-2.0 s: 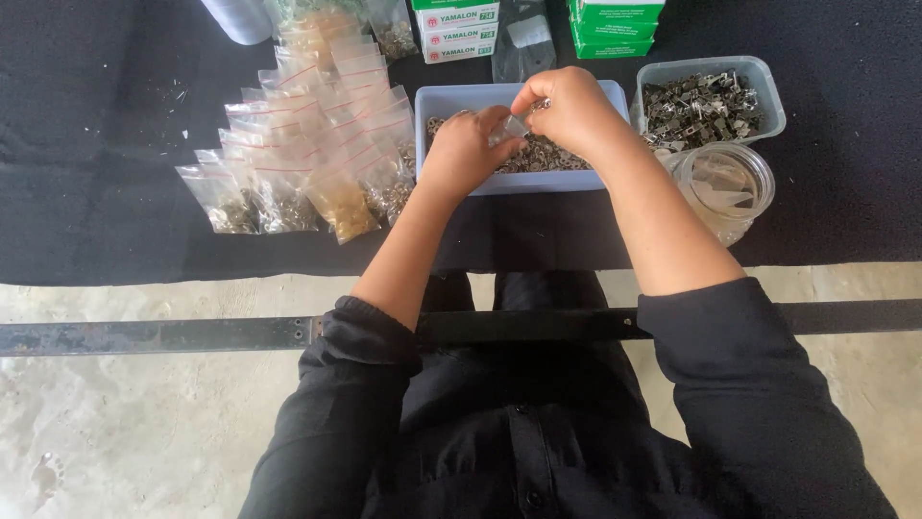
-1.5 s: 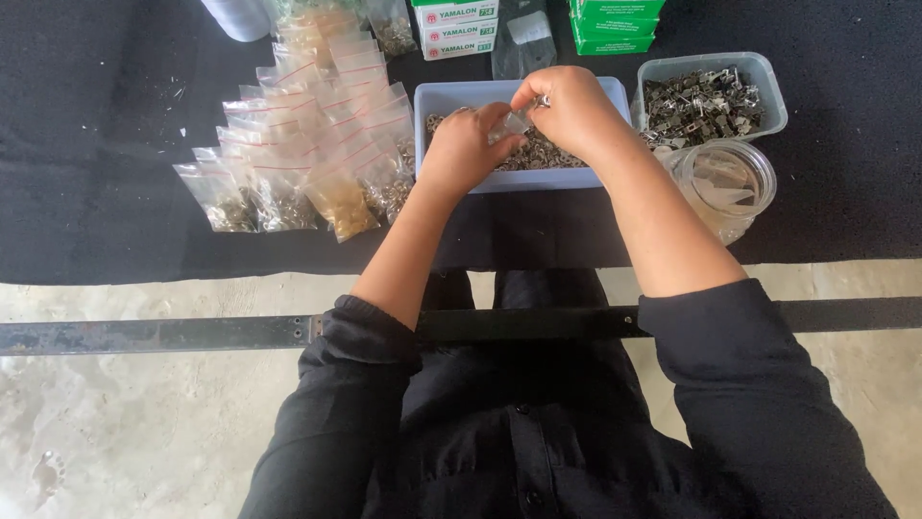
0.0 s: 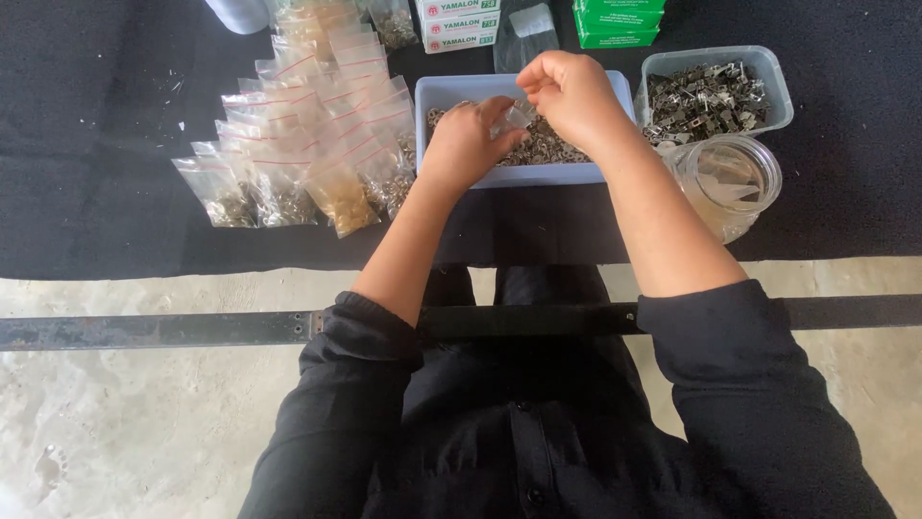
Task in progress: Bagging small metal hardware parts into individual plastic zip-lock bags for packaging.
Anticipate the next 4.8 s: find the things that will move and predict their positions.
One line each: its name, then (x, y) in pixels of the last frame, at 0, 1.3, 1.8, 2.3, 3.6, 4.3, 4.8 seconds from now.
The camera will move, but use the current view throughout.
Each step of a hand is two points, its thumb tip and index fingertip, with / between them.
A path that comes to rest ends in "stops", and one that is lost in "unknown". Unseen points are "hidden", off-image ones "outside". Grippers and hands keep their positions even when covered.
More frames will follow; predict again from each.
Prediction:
small clear zip-lock bag with metal snaps: (511, 120) (512, 120) (512, 118) (478, 90) (477, 218) (509, 216) (503, 223)
left hand: (524, 135)/(510, 104) (523, 136)/(509, 106) (520, 136)/(510, 108) (463, 73)/(475, 50) (453, 188)/(479, 165) (522, 243)/(515, 221) (493, 226)/(500, 229)
right hand: (551, 91)/(520, 88) (525, 63)/(512, 54) (530, 93)/(525, 103) (546, 110)/(537, 96) (497, 233)/(498, 233) (506, 219)/(512, 215) (519, 203)/(519, 220)

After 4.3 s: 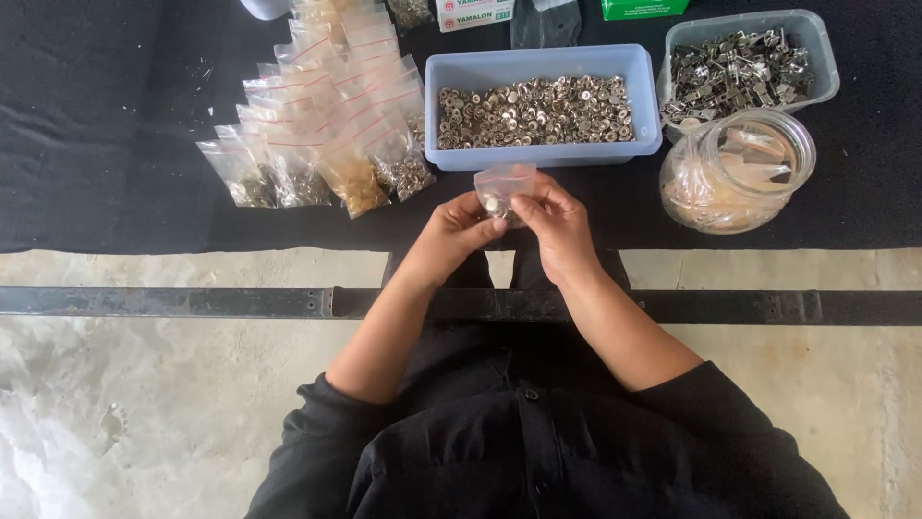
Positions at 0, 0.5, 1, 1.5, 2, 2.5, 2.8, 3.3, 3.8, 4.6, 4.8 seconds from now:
small clear zip-lock bag with metal snaps: (504, 196) (499, 202) (498, 199) (473, 217) (268, 205) (262, 199) (261, 189) stops
small clear zip-lock bag: hidden hidden hidden hidden hidden hidden hidden hidden hidden (678, 30) (481, 131)
left hand: (519, 224)/(514, 202) (492, 206)/(500, 209) (502, 210)/(500, 204) (467, 226)/(468, 226) (263, 210)/(266, 208) (275, 229)/(219, 200) (272, 218)/(232, 188) (275, 216)/(226, 182) (341, 167)/(304, 125) (533, 150)/(576, 132) (436, 121)/(504, 105)
right hand: (504, 199)/(511, 196) (516, 183)/(517, 200) (504, 200)/(507, 197) (487, 222)/(491, 223) (482, 228)/(475, 220) (483, 227)/(474, 220) (484, 228)/(474, 223) (511, 230)/(505, 217) (759, 163)/(750, 157) (735, 88)/(736, 60) (501, 170)/(496, 163)

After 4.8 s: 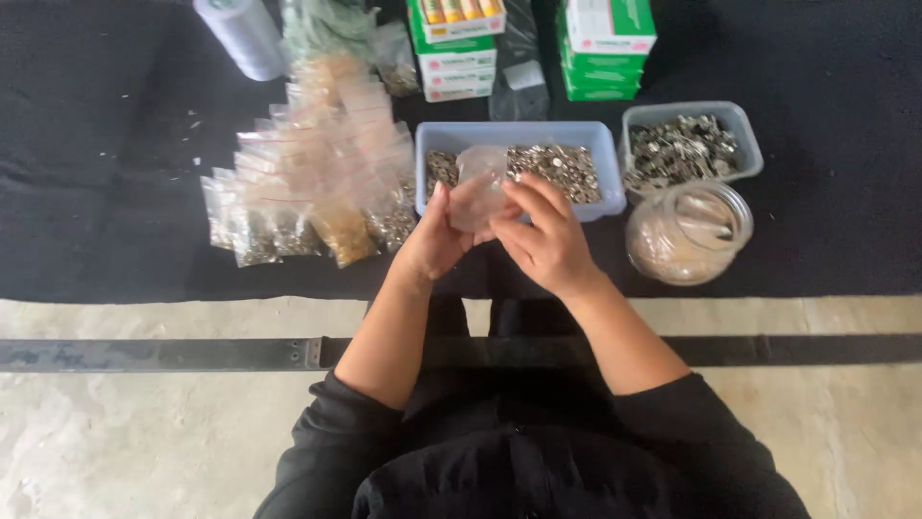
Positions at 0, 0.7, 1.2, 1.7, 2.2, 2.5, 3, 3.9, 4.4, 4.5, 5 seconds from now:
small clear zip-lock bag: (478, 190) (504, 227) (511, 238) (503, 218) (516, 232) (530, 252) (523, 273) (510, 293) (517, 268) stops
left hand: (438, 181)/(496, 169) (503, 213)/(506, 226) (505, 220)/(513, 226) (507, 212)/(503, 211) (525, 229)/(527, 226) (535, 242)/(542, 239) (538, 242)/(548, 257) (531, 301)/(552, 276) (525, 276)/(545, 241) (525, 278)/(545, 242) (524, 282)/(545, 248)
right hand: (496, 226)/(492, 220) (500, 195)/(500, 191) (544, 197)/(532, 183) (520, 216)/(516, 206) (526, 237)/(526, 226) (543, 259)/(538, 249) (551, 265)/(542, 255) (528, 282)/(526, 294) (559, 173)/(564, 180) (551, 180)/(559, 185) (494, 193)/(511, 170)

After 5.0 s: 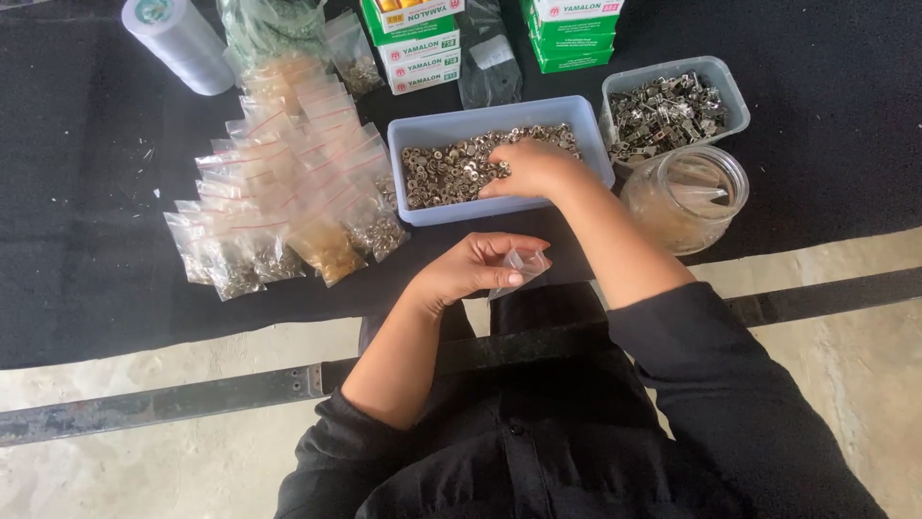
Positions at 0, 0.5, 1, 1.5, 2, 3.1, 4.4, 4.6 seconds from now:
small clear zip-lock bag: (521, 270) (496, 247) (458, 132) (463, 148) stops
handful of silver metal snaps: hidden (505, 176) (517, 158) (519, 146) (514, 127) (494, 115) stops
left hand: (526, 282)/(542, 243) (491, 245)/(510, 206) (478, 144)/(456, 100) (488, 159)/(470, 128) (492, 165)/(471, 140) (484, 163)/(467, 126) stops
right hand: (481, 190)/(494, 161) (505, 194)/(504, 184) (508, 157)/(502, 141) (515, 136)/(508, 124) (514, 123)/(507, 109) (482, 120)/(476, 111) (484, 129)/(475, 118) (485, 130)/(480, 123)

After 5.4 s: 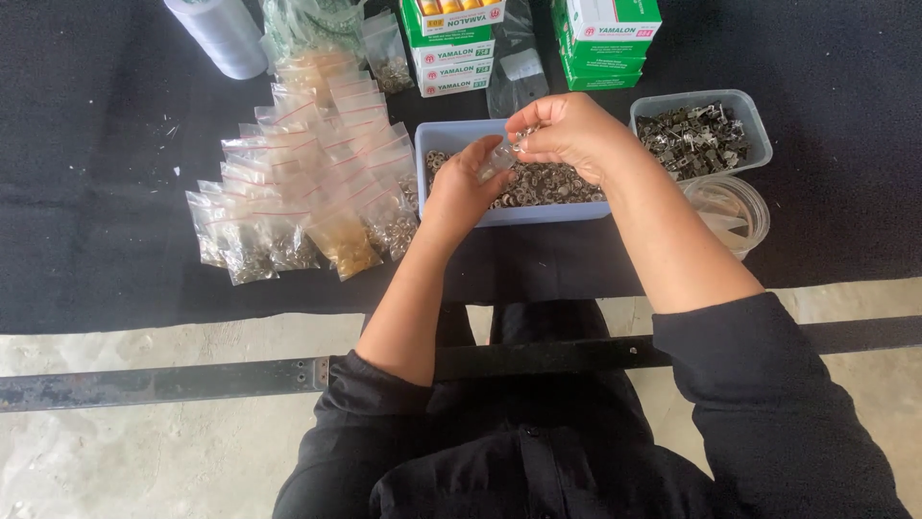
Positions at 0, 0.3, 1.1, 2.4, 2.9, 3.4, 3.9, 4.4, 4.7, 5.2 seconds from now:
handful of silver metal snaps: (526, 136) (527, 135) (529, 135) (522, 135) (518, 136) (516, 139) (513, 140) (507, 141) hidden hidden
right hand: (518, 146)/(509, 129) (521, 146)/(510, 132) (521, 146)/(515, 134) (515, 154)/(504, 141) (513, 152)/(500, 134) (515, 153)/(500, 136) (513, 143)/(499, 137) (512, 133)/(492, 133) (510, 98)/(493, 117) (534, 142)/(518, 138)

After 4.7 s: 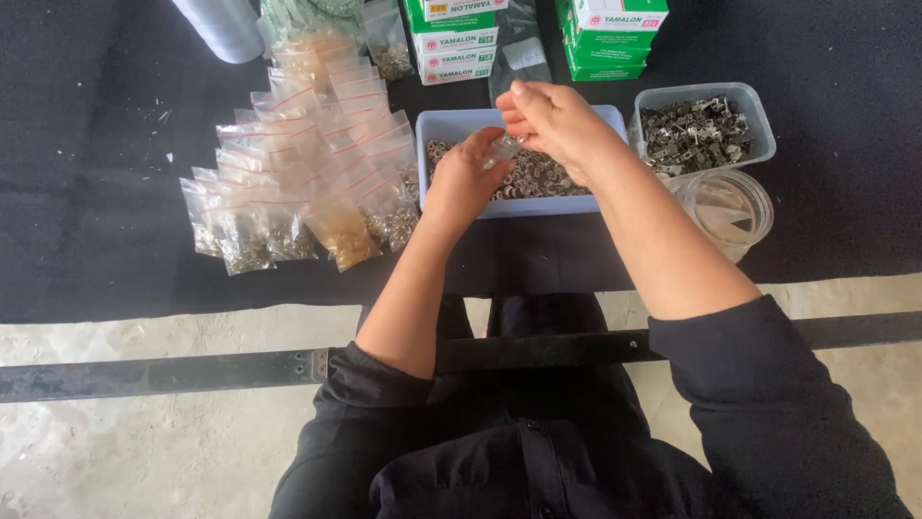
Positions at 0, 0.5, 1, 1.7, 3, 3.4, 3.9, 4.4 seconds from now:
small clear zip-lock bag: (500, 150) (500, 149) (487, 127) (493, 146) stops
handful of silver metal snaps: hidden hidden hidden (545, 149) (518, 130) (519, 126) (523, 123) (517, 134)
left hand: (509, 166)/(500, 132) (506, 164)/(499, 132) (501, 134)/(491, 97) (507, 159)/(497, 111) (511, 159)/(505, 115) stops
right hand: (516, 86)/(497, 105) (539, 132)/(523, 127) (510, 198)/(501, 170) (543, 147)/(540, 133) (525, 134)/(507, 116) (520, 128)/(510, 116) (529, 131)/(502, 122) (523, 137)/(499, 121)

